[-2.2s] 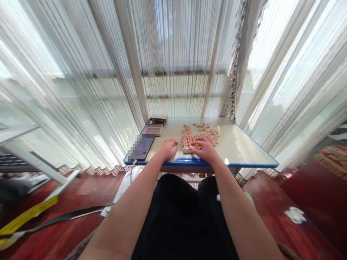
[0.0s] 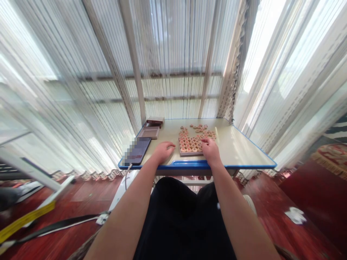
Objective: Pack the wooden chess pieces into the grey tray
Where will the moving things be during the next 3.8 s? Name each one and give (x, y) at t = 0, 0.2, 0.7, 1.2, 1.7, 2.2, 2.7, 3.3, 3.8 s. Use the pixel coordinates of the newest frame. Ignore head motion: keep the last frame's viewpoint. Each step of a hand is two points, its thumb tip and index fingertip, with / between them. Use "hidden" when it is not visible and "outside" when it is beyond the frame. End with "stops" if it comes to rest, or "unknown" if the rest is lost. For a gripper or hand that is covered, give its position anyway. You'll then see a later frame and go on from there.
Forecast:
left hand: (174, 148)/(176, 147) (174, 148)/(177, 147) (178, 151)/(179, 148) (177, 151)/(178, 147) (177, 150)/(178, 147) (176, 149)/(177, 147) (175, 149)/(177, 147) (160, 133)/(163, 131) (140, 115)/(146, 119)
right hand: (204, 143)/(201, 140) (204, 143)/(201, 141) (203, 144)/(200, 143) (203, 144)/(199, 144) (202, 144)/(199, 144) (202, 144)/(198, 144) (201, 144)/(198, 144) (193, 140)/(190, 138) (155, 120)/(153, 119)

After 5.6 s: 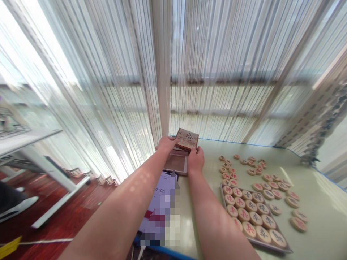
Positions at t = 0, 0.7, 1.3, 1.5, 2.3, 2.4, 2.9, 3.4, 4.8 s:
printed chess box lid: (187, 139) (184, 148) (274, 211) (264, 207) (253, 213) (252, 214) (253, 215) (248, 213) (253, 214)
right hand: (194, 147)/(197, 146) (205, 164)/(203, 156) outside/(300, 241) outside/(292, 238) (297, 257)/(280, 236) (294, 256)/(279, 235) (291, 258)/(284, 228) (286, 255)/(275, 229) outside/(280, 234)

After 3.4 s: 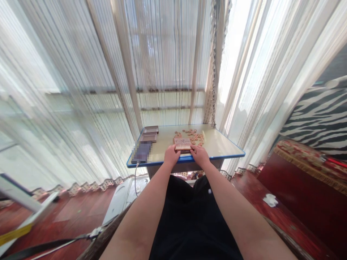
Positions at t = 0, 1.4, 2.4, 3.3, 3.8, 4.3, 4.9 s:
printed chess box lid: (183, 144) (186, 145) (185, 142) (188, 136) (183, 144) stops
round wooden chess piece: hidden hidden (180, 130) hidden hidden hidden (168, 139)
left hand: (179, 151)/(178, 145) (187, 142)/(183, 137) (182, 127)/(180, 131) (171, 136)/(173, 138) (174, 138)/(174, 139) (173, 140)/(175, 140) (180, 143)/(181, 139)
right hand: (192, 150)/(191, 145) (190, 151)/(191, 145) (189, 150)/(190, 141) (195, 145)/(196, 138) (190, 150)/(189, 143) (188, 151)/(188, 144) (185, 142)/(184, 138)

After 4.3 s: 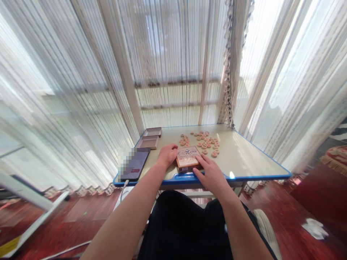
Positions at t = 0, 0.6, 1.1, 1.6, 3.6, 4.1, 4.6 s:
tray filled with chess pieces: (188, 165) (188, 164) (190, 166) (220, 173) (223, 131) (222, 127) (219, 130)
printed chess box lid: (188, 157) (188, 157) (189, 159) (216, 167) (222, 129) (222, 126) (219, 127)
left hand: (176, 149)/(179, 148) (185, 154)/(187, 148) unknown
right hand: (196, 168)/(196, 155) (192, 154)/(191, 147) (191, 160)/(191, 152) (218, 172)/(218, 162) (223, 128)/(223, 129) (221, 130)/(220, 127) (222, 130)/(220, 127)

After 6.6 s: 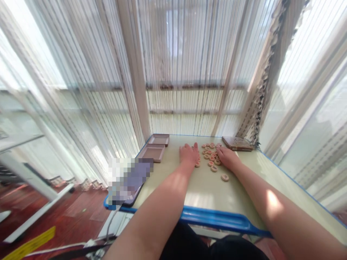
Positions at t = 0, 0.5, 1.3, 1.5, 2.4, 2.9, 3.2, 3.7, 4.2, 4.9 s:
shallow grey tray: (152, 153) (152, 153) (154, 154) (157, 151) (208, 192) stops
left hand: (195, 142)/(190, 145) (191, 144)/(194, 147) (145, 151)/(144, 156) (144, 156)/(146, 157) (194, 173)/(191, 170) (197, 174)/(195, 176) (201, 160)/(195, 166) (195, 153)/(195, 155) (193, 155)/(193, 157) (193, 149)/(194, 150)
right hand: (217, 148)/(215, 150) (204, 152)/(204, 147) (158, 157)/(157, 158) (161, 160)/(160, 163) (231, 218)/(228, 217) (240, 198)/(232, 187) (227, 177)/(224, 173) (220, 166)/(212, 161) (218, 157)/(213, 157) (220, 158)/(214, 156)

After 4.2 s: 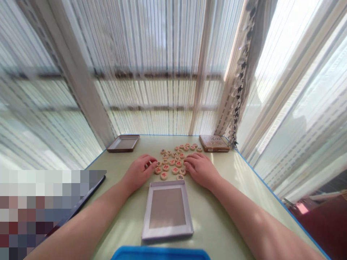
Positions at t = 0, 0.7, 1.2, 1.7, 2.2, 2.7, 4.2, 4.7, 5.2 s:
shallow grey tray: (168, 209) (168, 209) (168, 209) (168, 209) (168, 209) (168, 209) (186, 209) (184, 214) (185, 213)
round wooden chess piece: hidden hidden hidden hidden hidden hidden (186, 165) (166, 190) (168, 190)
left hand: (157, 163)/(159, 164) (161, 153)/(162, 154) (166, 168)/(168, 167) (168, 165)/(170, 159) (169, 165)/(170, 162) (163, 159)/(168, 156) (176, 181)/(174, 181) (165, 186)/(164, 187) (165, 184)/(167, 186)
right hand: (187, 163)/(183, 161) (189, 164)/(184, 160) (181, 171)/(176, 167) (182, 182)/(178, 183) (187, 166)/(180, 164) (188, 164)/(185, 159) (185, 167)/(187, 167) (166, 195)/(168, 192) (167, 196)/(170, 196)

